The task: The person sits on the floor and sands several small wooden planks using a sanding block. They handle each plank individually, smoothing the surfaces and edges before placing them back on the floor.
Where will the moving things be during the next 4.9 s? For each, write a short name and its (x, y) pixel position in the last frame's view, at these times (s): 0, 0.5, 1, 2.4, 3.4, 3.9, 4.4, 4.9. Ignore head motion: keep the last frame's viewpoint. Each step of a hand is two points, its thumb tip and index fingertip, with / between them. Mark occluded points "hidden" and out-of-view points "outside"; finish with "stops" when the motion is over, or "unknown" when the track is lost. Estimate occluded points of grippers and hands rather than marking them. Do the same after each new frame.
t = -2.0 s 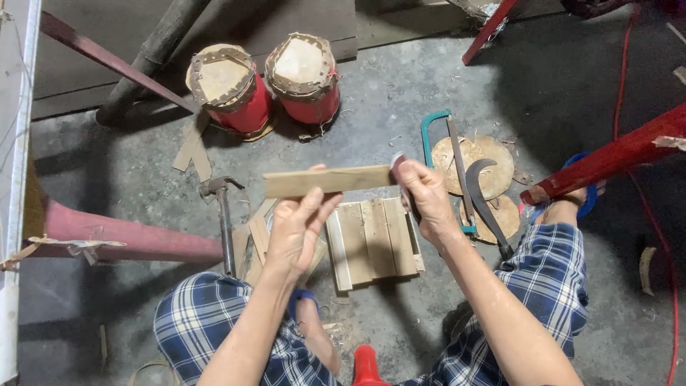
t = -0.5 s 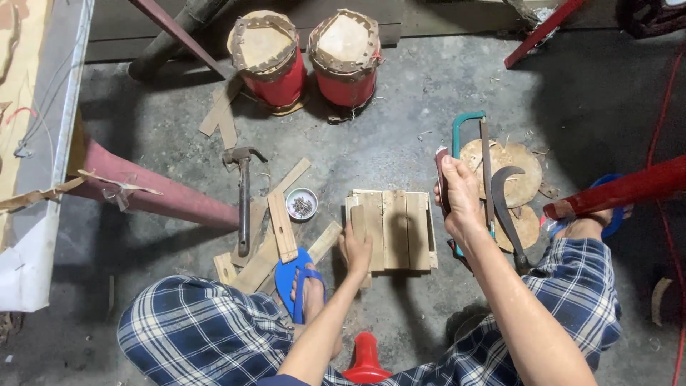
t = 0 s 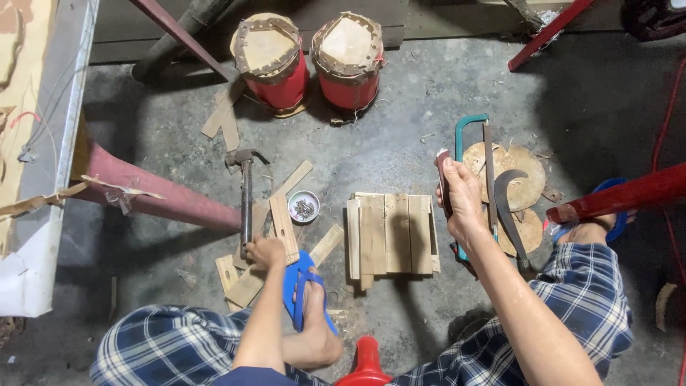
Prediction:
dark red sanding block: (443, 179) (448, 179) (409, 199) (429, 190) (425, 188) (423, 185) (416, 187) (367, 241)
wide wooden plank: (249, 284) (250, 260) (328, 227) (357, 249) (263, 259) stops
narrow wooden plank with dark streak: hidden hidden hidden (264, 295) (269, 273) (271, 264) (317, 224) (355, 208)
left hand: (271, 241)/(262, 239) (269, 259)/(270, 258) (303, 183)/(297, 175) (358, 230)/(349, 219) (279, 278)/(274, 255) (268, 284)/(264, 274) (323, 233)/(319, 223) (359, 208)/(349, 198)
right hand: (447, 157)/(438, 163) (452, 155)/(440, 163) (402, 185)/(396, 191) (427, 173)/(419, 180) (424, 177)/(420, 185) (424, 177)/(419, 184) (416, 180)/(413, 187) (364, 239)/(372, 248)

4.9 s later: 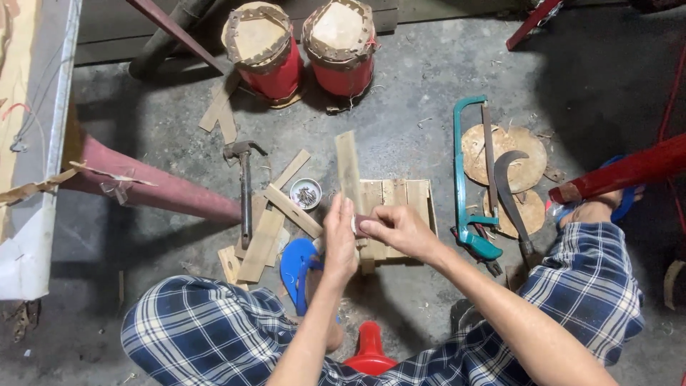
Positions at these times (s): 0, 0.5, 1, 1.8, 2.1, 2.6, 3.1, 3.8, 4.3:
dark red sanding block: (364, 225) (414, 159) (418, 154) (417, 162) (407, 169) (425, 151) (441, 166) (389, 197) (401, 178)
narrow wooden plank with dark streak: (350, 191) (397, 210) (398, 216) (390, 221) (384, 224) (393, 222) (386, 210) stops
left hand: (354, 191)/(346, 183) (386, 219)/(384, 197) (388, 226)/(387, 204) (380, 224)/(400, 206) (376, 225)/(395, 212) (376, 224)/(389, 248) (372, 223)/(401, 209) (370, 221)/(381, 207) (372, 220)/(386, 206)
right hand: (361, 223)/(370, 232) (412, 154)/(414, 172) (419, 153)/(423, 169) (418, 158)/(419, 179) (403, 169)/(410, 190) (427, 153)/(427, 171) (441, 146)/(431, 165) (383, 197)/(391, 208) (395, 179)/(406, 197)

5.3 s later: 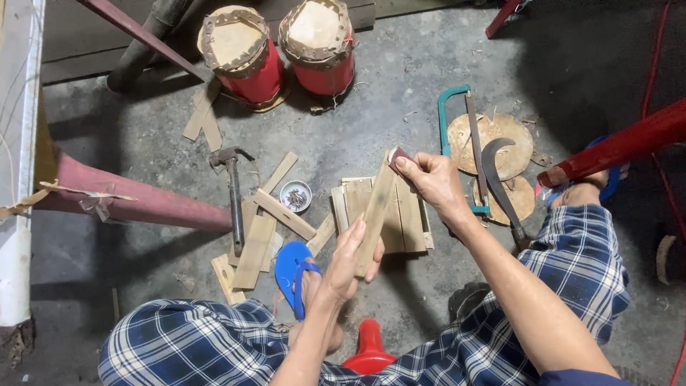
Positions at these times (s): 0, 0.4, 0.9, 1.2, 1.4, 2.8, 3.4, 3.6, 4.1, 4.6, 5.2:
dark red sanding block: (399, 161) (399, 160) (376, 201) (370, 207) (378, 188) (384, 184) (376, 202) (376, 200) (391, 172) (380, 192) (380, 192)
right hand: (398, 158)/(409, 180) (396, 159)/(408, 181) (372, 206)/(390, 214) (369, 204)/(384, 210) (377, 191)/(391, 200) (376, 184)/(398, 195) (373, 206)/(391, 214) (369, 203)/(394, 217) (387, 173)/(411, 189) (373, 193)/(397, 205) (372, 192)/(394, 207)

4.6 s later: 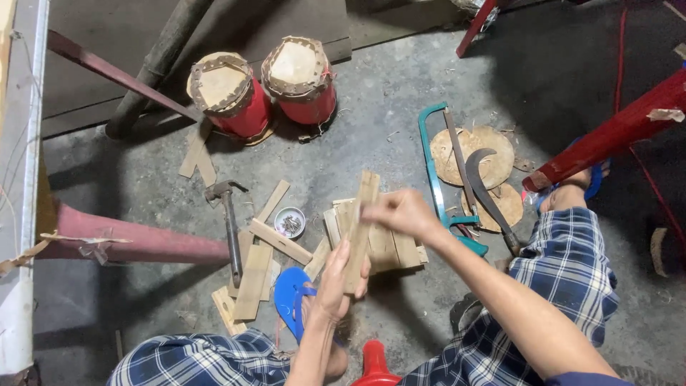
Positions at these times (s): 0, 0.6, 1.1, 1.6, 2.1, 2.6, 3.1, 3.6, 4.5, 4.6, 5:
dark red sanding block: (366, 212) (365, 213) (359, 233) (375, 193) (365, 210) (360, 235) (379, 189) (364, 227) (359, 235) (370, 206) (380, 188)
left hand: (348, 239)/(367, 225) (346, 239)/(364, 222) (345, 237)/(365, 228) (350, 240)/(371, 229) (347, 241)/(365, 223) (345, 239)/(362, 224) (353, 240)/(372, 251) (349, 239)/(365, 222) (346, 239)/(363, 224) (352, 242)/(369, 249) (351, 243)/(374, 245)
right hand: (359, 214)/(383, 224) (358, 214)/(380, 225) (356, 233)/(381, 242) (370, 194)/(396, 209) (357, 211)/(379, 224) (354, 238)/(381, 248) (375, 192)/(398, 209) (356, 229)/(386, 237) (354, 237)/(374, 249) (366, 208)/(376, 220) (374, 193)/(390, 209)

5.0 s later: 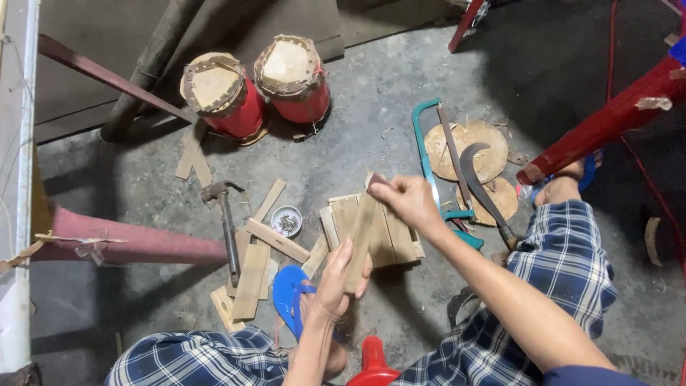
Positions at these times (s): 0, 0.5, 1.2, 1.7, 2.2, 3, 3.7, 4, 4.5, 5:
dark red sanding block: (376, 184) (356, 227) (370, 197) (362, 219) (418, 170) (364, 225) (381, 200) (367, 235) (362, 211) (355, 201)
narrow wooden plank with dark streak: (363, 233) (357, 231) (362, 234) (359, 232) (367, 231) (318, 227) (341, 210) (332, 206) (323, 211) (346, 221)
left hand: (348, 239)/(371, 241) (342, 238)/(362, 237) (350, 239)/(370, 247) (346, 237)/(366, 226) (358, 242)/(375, 231) (317, 221)/(311, 215) (343, 226)/(352, 227) (355, 231)/(344, 223) (326, 223)/(330, 215) (323, 229)/(346, 218)
right hand: (371, 189)/(387, 205) (351, 233)/(374, 239) (366, 196)/(391, 215) (357, 220)/(356, 214) (413, 150)/(423, 172) (367, 231)/(372, 237) (385, 206)/(384, 208) (369, 241)/(374, 237) (366, 223)/(353, 201) (369, 202)/(347, 197)

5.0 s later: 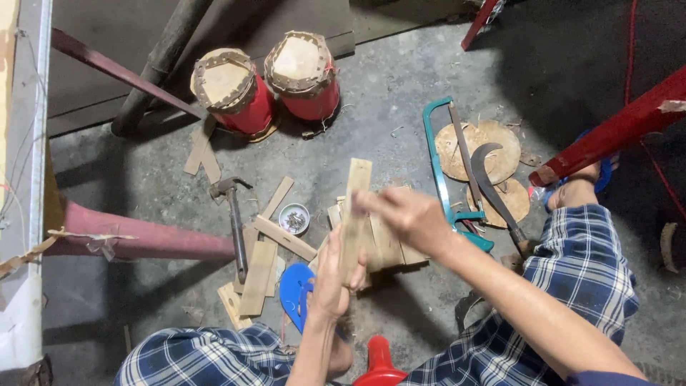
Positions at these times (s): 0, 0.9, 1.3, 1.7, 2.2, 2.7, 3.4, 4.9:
dark red sanding block: (362, 203) (367, 196) (376, 178) (352, 234) (377, 183) (353, 232) (365, 203) (356, 223)
left hand: (329, 231)/(352, 219) (329, 232)/(357, 219) (332, 234)/(359, 221) (331, 229)/(363, 232) (344, 236)/(366, 218) (332, 232)/(359, 223) (334, 233)/(354, 222) (343, 236)/(343, 214)
right hand: (376, 204)/(354, 198) (377, 203)/(360, 192) (383, 193)/(369, 182) (355, 243)/(351, 227) (409, 185)/(381, 173) (365, 227)/(348, 225) (385, 203)/(361, 192) (371, 225)/(349, 219)

